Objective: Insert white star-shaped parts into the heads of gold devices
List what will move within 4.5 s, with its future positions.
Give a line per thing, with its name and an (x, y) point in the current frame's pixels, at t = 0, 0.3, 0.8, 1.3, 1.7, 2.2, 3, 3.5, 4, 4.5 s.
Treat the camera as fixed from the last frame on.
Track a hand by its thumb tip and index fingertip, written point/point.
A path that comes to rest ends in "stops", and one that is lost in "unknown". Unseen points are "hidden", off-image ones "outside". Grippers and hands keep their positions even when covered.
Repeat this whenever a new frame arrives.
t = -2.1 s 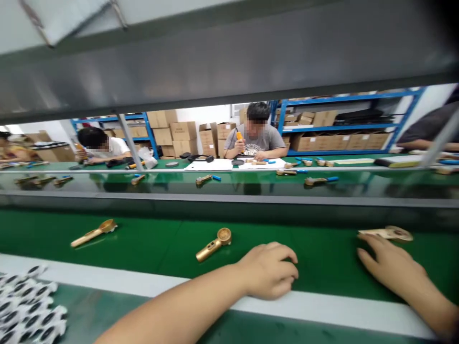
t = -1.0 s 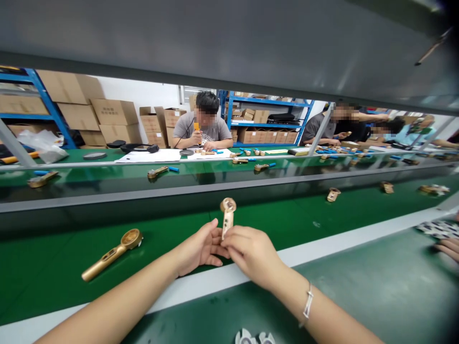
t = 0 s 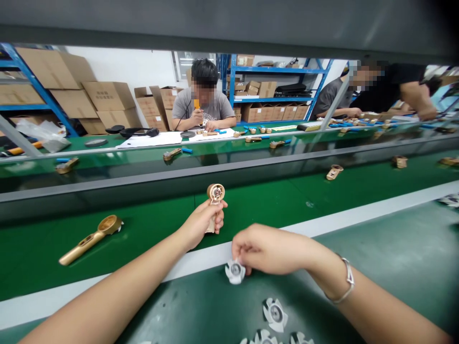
gold handheld fan body: (214, 204) (220, 205) (228, 210) (231, 214) (224, 205) (173, 219) (43, 254) stops
gold handheld fan body: (334, 172) (334, 172) (334, 172) (334, 172) (334, 172) (313, 173) (236, 209) (226, 209) (225, 211) (229, 211)
white star-shaped fan blade: (235, 271) (237, 215) (239, 213) (242, 217) (237, 207) hidden hidden hidden hidden (103, 232)
white star-shaped fan blade: (275, 313) (275, 313) (275, 313) (275, 313) (275, 313) (275, 313) (275, 313) (275, 313) (262, 296) (242, 231)
left hand: (222, 205)/(225, 206) (229, 212)/(228, 212) (228, 219)/(228, 221) (230, 227)/(229, 220) (223, 212)/(217, 216) (220, 213)/(219, 193) (227, 207)/(222, 217) (227, 207)/(221, 213) (231, 210)/(225, 214) (236, 218)/(229, 222)
right hand: (248, 261)/(242, 270) (247, 216)/(243, 207) (248, 214)/(247, 201) (246, 214)/(246, 202) (274, 194)/(272, 191) (294, 191)/(293, 185) (240, 270)/(224, 258) (294, 290)/(294, 294) (269, 284)/(267, 286) (252, 230)/(249, 229)

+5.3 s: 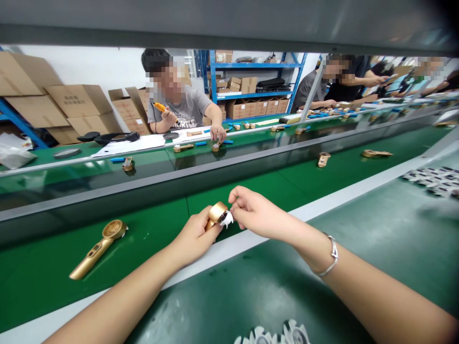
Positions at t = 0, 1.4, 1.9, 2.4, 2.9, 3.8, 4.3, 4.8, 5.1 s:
gold handheld fan body: (216, 215) (209, 209) (201, 213) outside stops
gold handheld fan body: (323, 160) (323, 160) (323, 160) (323, 160) (323, 160) (282, 178) (279, 175) (275, 173) (239, 188)
white star-shaped fan blade: (227, 219) (218, 216) (180, 231) (119, 255) stops
pile of white fan blades: (274, 335) (274, 335) (274, 335) (274, 335) outside outside outside stops
left hand: (222, 224)/(221, 223) (213, 218)/(207, 209) (207, 215)/(198, 193) outside outside outside outside/(61, 338) outside/(69, 336) outside
right hand: (235, 214)/(232, 207) (228, 204)/(227, 207) (229, 215)/(231, 218) outside/(246, 311) outside (257, 190)/(260, 185) (269, 183)/(268, 181) (261, 184)/(261, 183) (238, 197)/(233, 197)

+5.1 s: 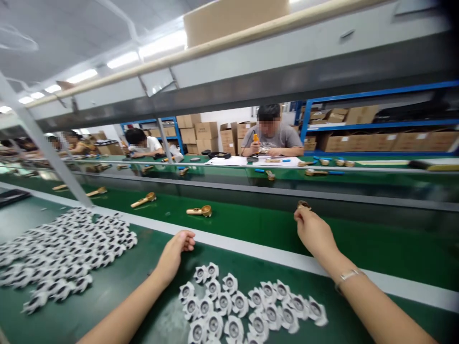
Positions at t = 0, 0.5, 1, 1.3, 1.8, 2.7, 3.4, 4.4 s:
gold handheld fan body: (303, 206) (228, 214) (217, 205) (220, 208) (235, 216) (241, 223) (242, 219) (185, 201)
gold handheld fan body: outside outside outside outside outside outside outside (262, 215)
white star-shaped fan blade: (229, 283) (229, 283) (229, 283) (236, 270) (248, 232) (249, 234) (253, 232) (192, 201)
left hand: (186, 233)/(194, 237) (244, 217)/(245, 226) (233, 213)/(232, 217) (237, 217)/(235, 221) (244, 234)/(246, 228) (243, 242)/(251, 229) (247, 238)/(251, 226) (250, 246)/(251, 218)
right hand: (303, 219)/(297, 218) (241, 248)/(232, 252) (244, 280)/(234, 278) (245, 267)/(241, 271) (257, 231)/(256, 235) (257, 230)/(259, 227) (256, 237)/(254, 234) (265, 224)/(267, 214)

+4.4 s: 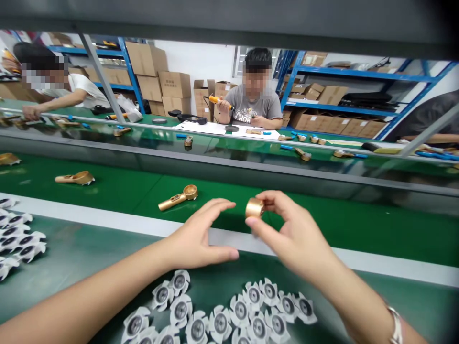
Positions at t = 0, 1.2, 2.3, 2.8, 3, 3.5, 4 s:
gold handheld fan body: (255, 208) (216, 214) (223, 233) (223, 236) (225, 238) (220, 225) (212, 209)
white star-shaped fan blade: (254, 295) (238, 238) (229, 241) (228, 245) (229, 247) (226, 233) (216, 213)
left hand: (234, 250)/(235, 208) (219, 224)/(221, 219) (228, 252)/(234, 219) (228, 252)/(231, 229) (229, 254)/(230, 234) (225, 240)/(221, 230) (218, 219)/(211, 218)
right hand: (255, 218)/(259, 204) (247, 236)/(244, 237) (235, 228)/(243, 227) (236, 232)/(241, 228) (236, 233)/(240, 227) (240, 229)/(240, 222) (245, 221)/(246, 218)

